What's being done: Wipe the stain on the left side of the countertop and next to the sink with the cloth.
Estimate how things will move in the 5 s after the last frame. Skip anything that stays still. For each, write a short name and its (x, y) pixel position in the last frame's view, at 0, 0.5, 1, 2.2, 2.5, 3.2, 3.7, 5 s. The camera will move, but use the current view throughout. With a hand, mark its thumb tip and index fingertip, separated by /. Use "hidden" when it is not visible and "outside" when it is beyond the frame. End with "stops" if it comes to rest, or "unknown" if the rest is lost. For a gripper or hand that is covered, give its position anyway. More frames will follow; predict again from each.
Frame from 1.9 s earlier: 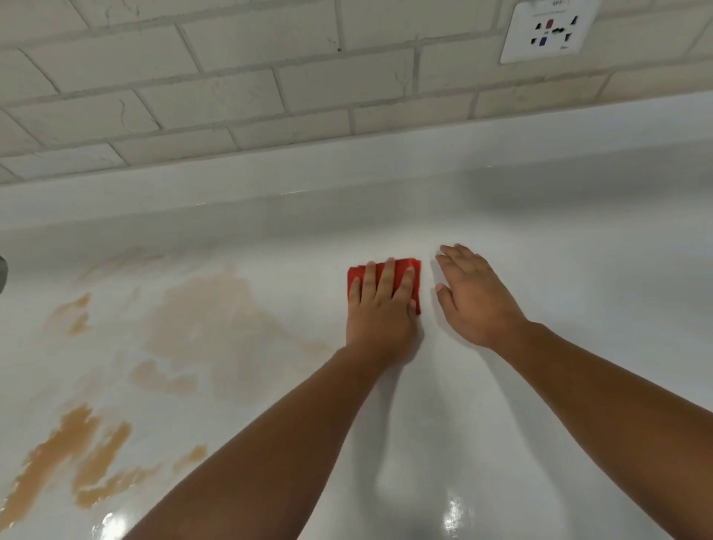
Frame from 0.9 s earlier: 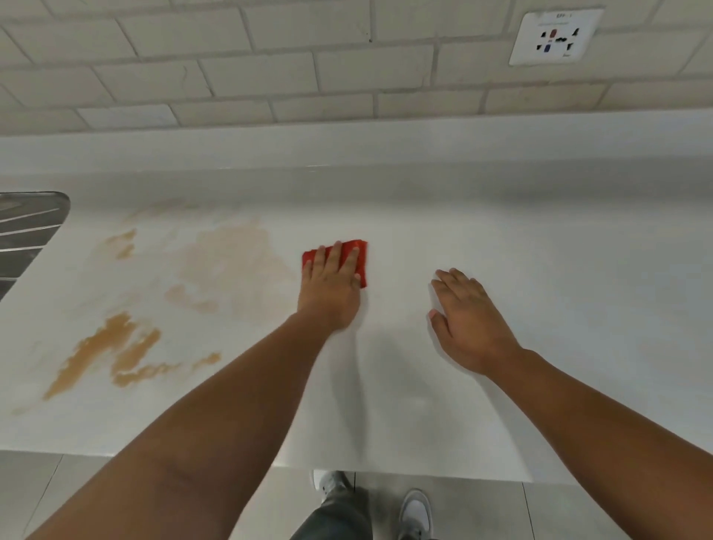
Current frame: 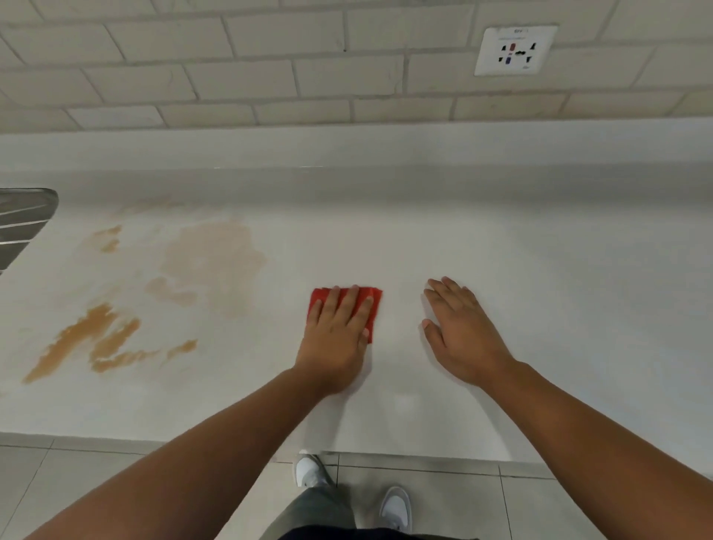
red cloth: (344, 313) (323, 279) (300, 341) (228, 346) (145, 395) (178, 408) (218, 374) (115, 383)
left hand: (362, 328)/(366, 293) (341, 291)/(339, 264) (263, 337)/(277, 315) (70, 439)/(83, 399) (66, 441)/(78, 401) (62, 449)/(76, 400) (56, 449)/(70, 402) outside
right hand: (429, 318)/(429, 289) (462, 315)/(460, 288) (301, 350)/(305, 313) (198, 355)/(228, 320) (117, 429)/(143, 377) (163, 442)/(163, 396) (178, 395)/(208, 351) (89, 396)/(111, 357)

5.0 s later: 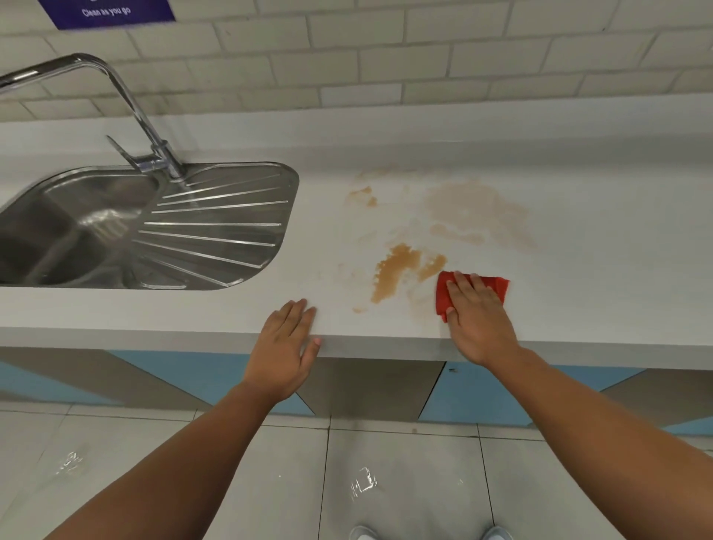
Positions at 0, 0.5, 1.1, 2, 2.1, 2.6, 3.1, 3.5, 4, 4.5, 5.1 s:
red cloth: (471, 296) (401, 311) (374, 312) (360, 313) (362, 310) (299, 288) (329, 290) (384, 272) (366, 255) (359, 258) (439, 268)
left hand: (316, 336)/(310, 308) (312, 337)/(309, 307) (308, 334)/(306, 307) (382, 329)/(391, 307) (385, 326)/(397, 304) (321, 282)/(307, 266) (347, 298)/(337, 277) (405, 277)/(393, 255) (384, 255)/(373, 235) (375, 264)/(370, 245) (452, 272)/(462, 252)
right hand: (451, 307)/(452, 278) (395, 328)/(382, 300) (368, 330)/(354, 303) (438, 319)/(433, 307) (459, 316)/(455, 302) (493, 287)/(487, 272) (494, 286)/(484, 264) stops

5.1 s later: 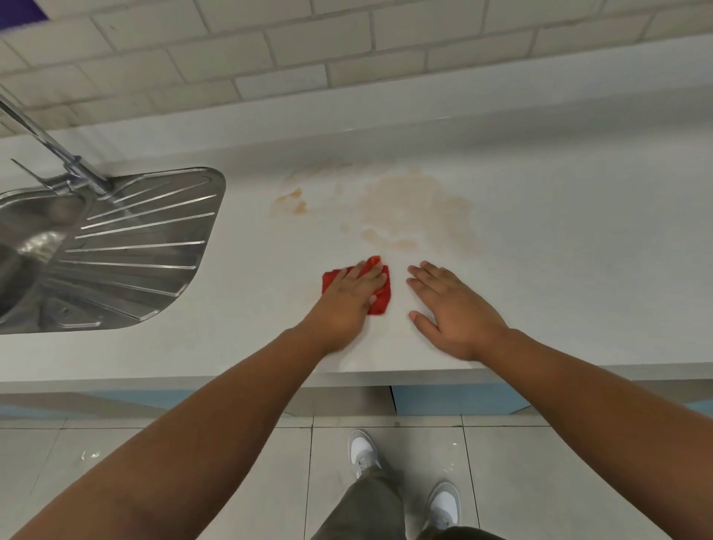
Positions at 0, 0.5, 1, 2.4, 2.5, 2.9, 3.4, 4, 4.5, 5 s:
red cloth: (358, 287) (348, 266) (303, 281) (527, 322) (510, 332) (482, 257) (402, 275) (370, 217) (360, 218) (405, 232)
left hand: (371, 292)/(384, 266) (370, 270)/(366, 243) (323, 286)/(321, 259) (553, 339)/(562, 304) (531, 350)/(546, 317) (506, 265)/(503, 235) (418, 284)/(427, 256) (387, 217)/(381, 196) (380, 219)/(369, 200) (422, 237)/(414, 215)
right hand: (412, 310)/(410, 275) (434, 308)/(433, 274) (434, 312)/(434, 276) (615, 354)/(615, 317) (608, 353)/(607, 316) (604, 327)/(604, 291) (544, 282)/(541, 254) (488, 223)/(492, 205) (514, 218)/(510, 199) (551, 211)/(538, 194)

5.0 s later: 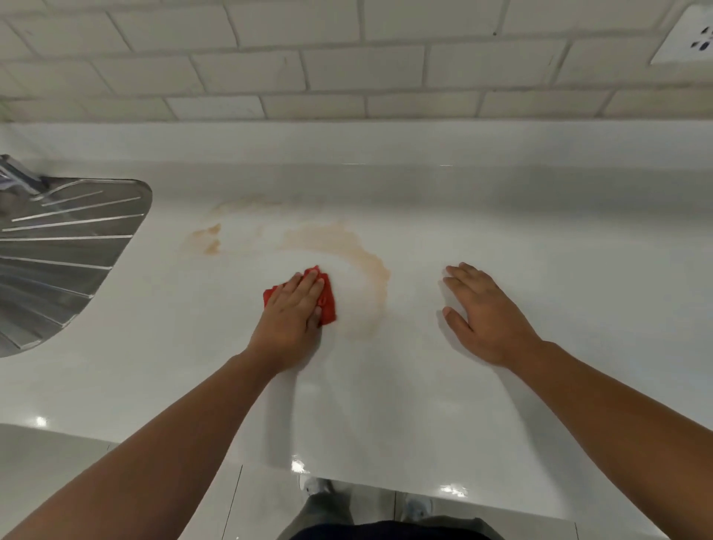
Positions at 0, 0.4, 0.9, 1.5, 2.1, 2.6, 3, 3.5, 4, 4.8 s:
red cloth: (301, 298) (399, 292) (352, 279) (396, 311) (337, 384) (279, 313) (255, 296) (349, 221) (434, 297) (392, 315)
left hand: (315, 308)/(318, 279) (415, 299)/(418, 267) (371, 287)/(369, 256) (418, 323)/(418, 286) (352, 403)/(365, 364) (297, 318)/(294, 286) (270, 304)/(272, 278) (363, 222)/(362, 202) (438, 314)/(460, 287) (406, 332)/(415, 300)
right hand: (447, 306)/(447, 278) (460, 313)/(454, 284) (477, 313)/(475, 282) (509, 347)/(508, 313) (477, 423)/(483, 375) (420, 393)/(429, 347) (456, 320)/(461, 287) (494, 284)/(495, 258) (512, 292)/(506, 265) (525, 341)/(524, 302)

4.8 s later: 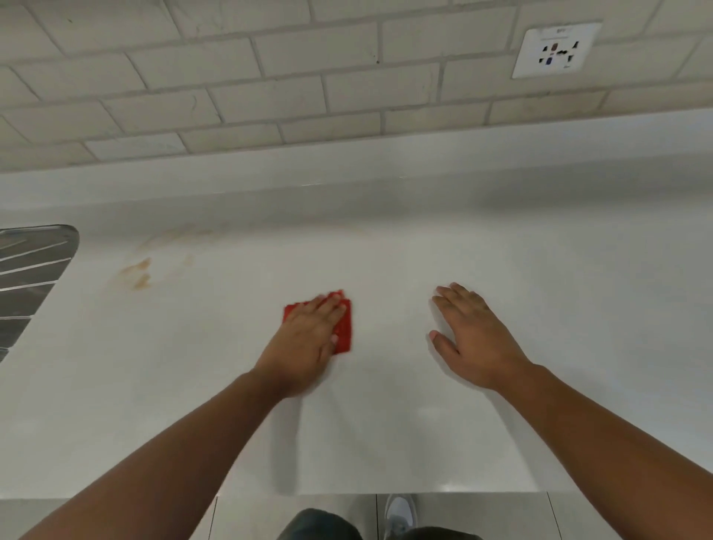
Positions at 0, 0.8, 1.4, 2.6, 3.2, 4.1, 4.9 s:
red cloth: (319, 324) (353, 316) (401, 319) (428, 308) (430, 262) (305, 245) (393, 212)
left hand: (332, 338)/(340, 306) (349, 291)/(361, 275) (289, 281)/(296, 266) (302, 291)/(309, 281) (300, 280)/(307, 270) (221, 270)/(226, 264) (248, 245)/(255, 241)
right hand: (434, 329)/(436, 295) (382, 329)/(379, 296) (387, 330)/(389, 312) (415, 322)/(414, 296) (412, 273)/(406, 249) (291, 257)/(288, 234) (374, 221)/(384, 199)

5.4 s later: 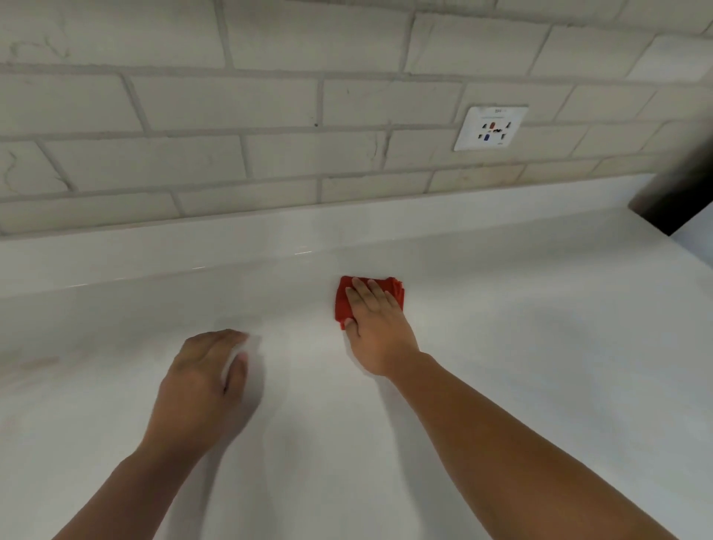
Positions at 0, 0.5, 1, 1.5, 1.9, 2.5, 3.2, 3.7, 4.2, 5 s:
red cloth: (369, 302) (463, 270) (299, 309) (183, 333) (53, 346) outside outside outside outside (168, 295)
left hand: (237, 356)/(241, 340) (323, 311)/(319, 289) (202, 361)/(199, 335) outside outside outside outside outside outside (187, 308)/(195, 279)
right hand: (349, 318)/(351, 285) (441, 279)/(447, 254) (276, 336)/(272, 300) (145, 367)/(155, 320) (8, 381)/(19, 334) outside outside outside (56, 358)/(52, 334) (219, 349)/(223, 319)

